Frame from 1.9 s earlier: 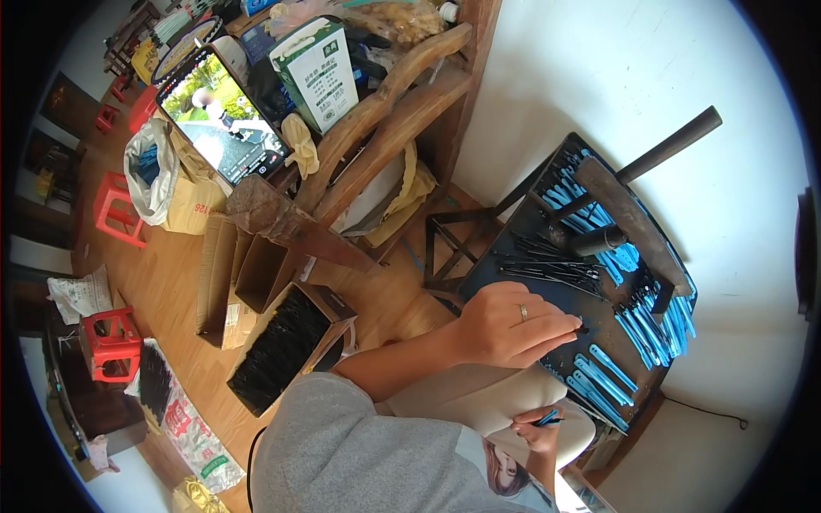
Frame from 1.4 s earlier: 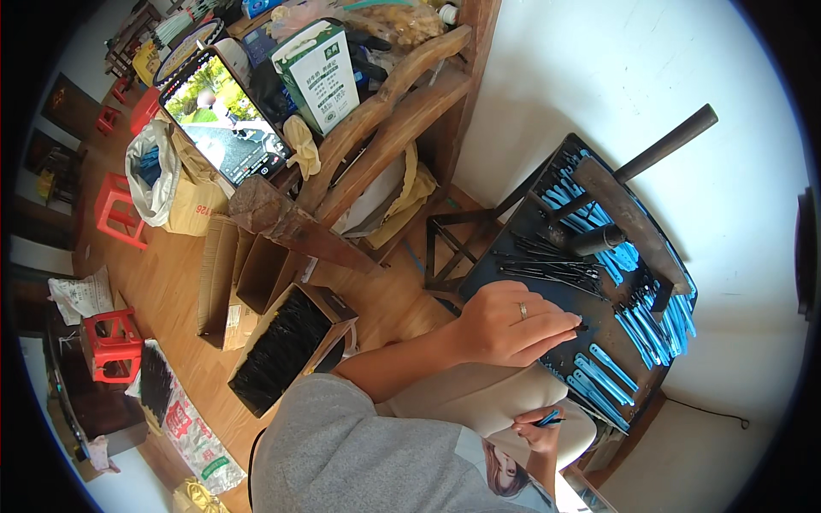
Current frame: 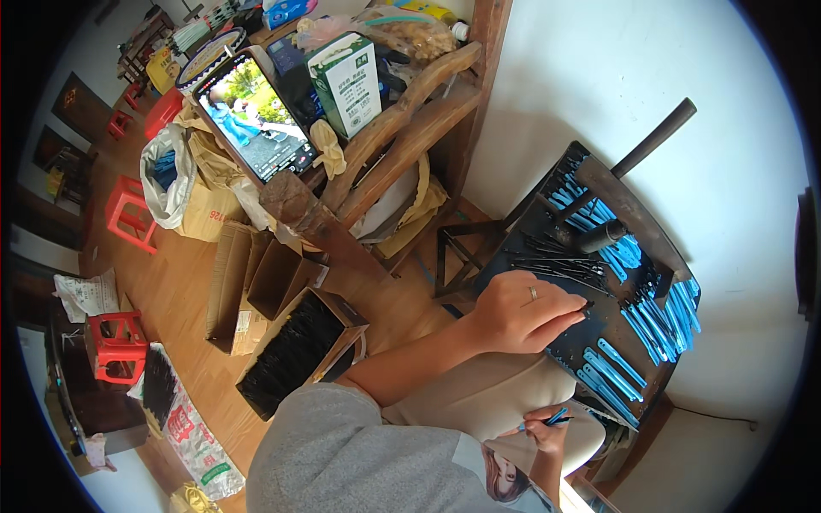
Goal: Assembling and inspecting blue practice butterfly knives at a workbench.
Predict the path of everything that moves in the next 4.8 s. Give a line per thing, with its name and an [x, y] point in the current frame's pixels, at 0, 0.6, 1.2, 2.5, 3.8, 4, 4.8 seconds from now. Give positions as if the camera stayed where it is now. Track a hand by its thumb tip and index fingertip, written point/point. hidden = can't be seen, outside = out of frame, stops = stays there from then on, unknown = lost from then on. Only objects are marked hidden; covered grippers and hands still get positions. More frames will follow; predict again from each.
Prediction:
bunch of blue plastic handle strips: [555, 418] [548, 414] [539, 415] hidden [551, 415] stops
right hand: [524, 423]/[525, 417] [548, 412]/[514, 408] [532, 406]/[510, 409] unknown

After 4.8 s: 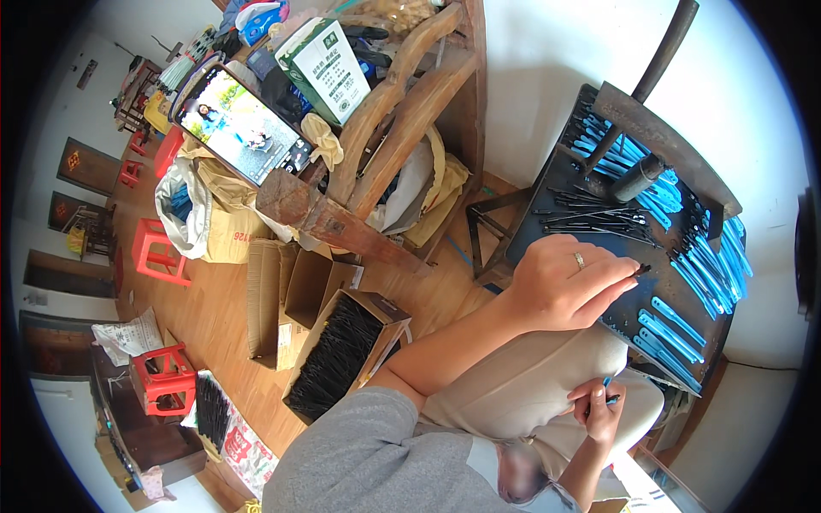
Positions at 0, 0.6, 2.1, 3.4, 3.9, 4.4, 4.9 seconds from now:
thin black plastic strip: [642, 270] [640, 270] [632, 247] [670, 210] [668, 232] [677, 241] [758, 313]
bunch of blue plastic handle strips: [609, 390] [608, 391] [599, 395] [700, 269] [692, 269] [692, 271] [744, 339]
right hand: [602, 385]/[572, 399] [599, 385]/[570, 400] [590, 382]/[567, 388] [690, 260]/[701, 238] [682, 258]/[696, 232] [681, 259]/[690, 242] [729, 318]/[725, 324]

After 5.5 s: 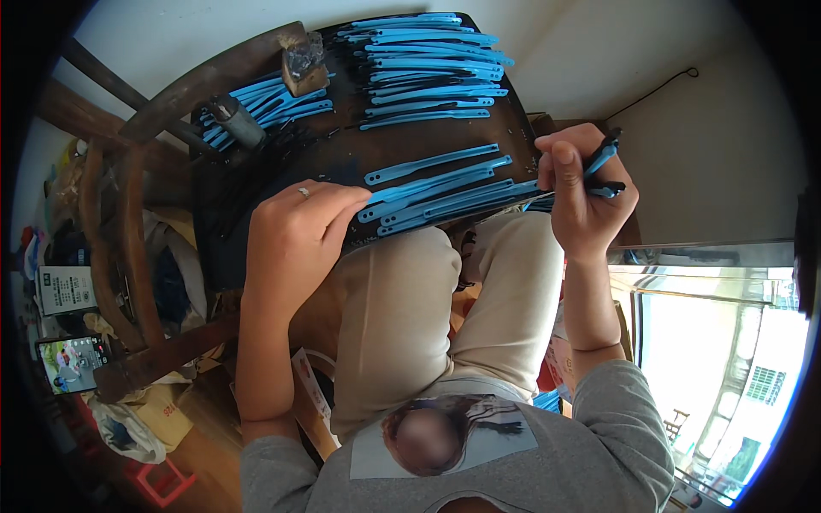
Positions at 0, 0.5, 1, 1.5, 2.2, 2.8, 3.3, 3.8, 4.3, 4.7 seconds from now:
thin black plastic strip: [603, 146] [659, 158] [597, 186] [545, 207] [513, 208] [503, 206] [488, 209] [476, 212] [467, 220] [460, 225]
bunch of blue plastic handle strips: [599, 173] [634, 195] [563, 231] [534, 240] [512, 235] [507, 232] [494, 231] [484, 234] [477, 238] [469, 240]
blue plastic handle strip: [434, 183] [499, 203] [520, 229] [503, 250] [483, 252] [477, 249] [466, 253] [456, 258] [447, 262] [439, 264]
thin black plastic strip: hidden hidden hidden hidden hidden hidden hidden [252, 177] [296, 181] [301, 174]
left hand: [358, 201]/[360, 194] [396, 253]/[384, 229] [350, 244]/[344, 221] [286, 204]/[284, 185] [259, 190]/[252, 168] [249, 188]/[251, 183] [242, 185]/[240, 174] [250, 195]/[237, 186] [293, 198]/[283, 187] [298, 194]/[285, 180]
right hand: [557, 144]/[542, 142] [619, 174]/[586, 129] [566, 211]/[527, 183] [524, 223]/[488, 218] [489, 224]/[468, 229] [477, 222]/[461, 231] [465, 227]/[451, 234] [452, 230]/[440, 239] [443, 237]/[433, 246] [431, 241]/[425, 249]

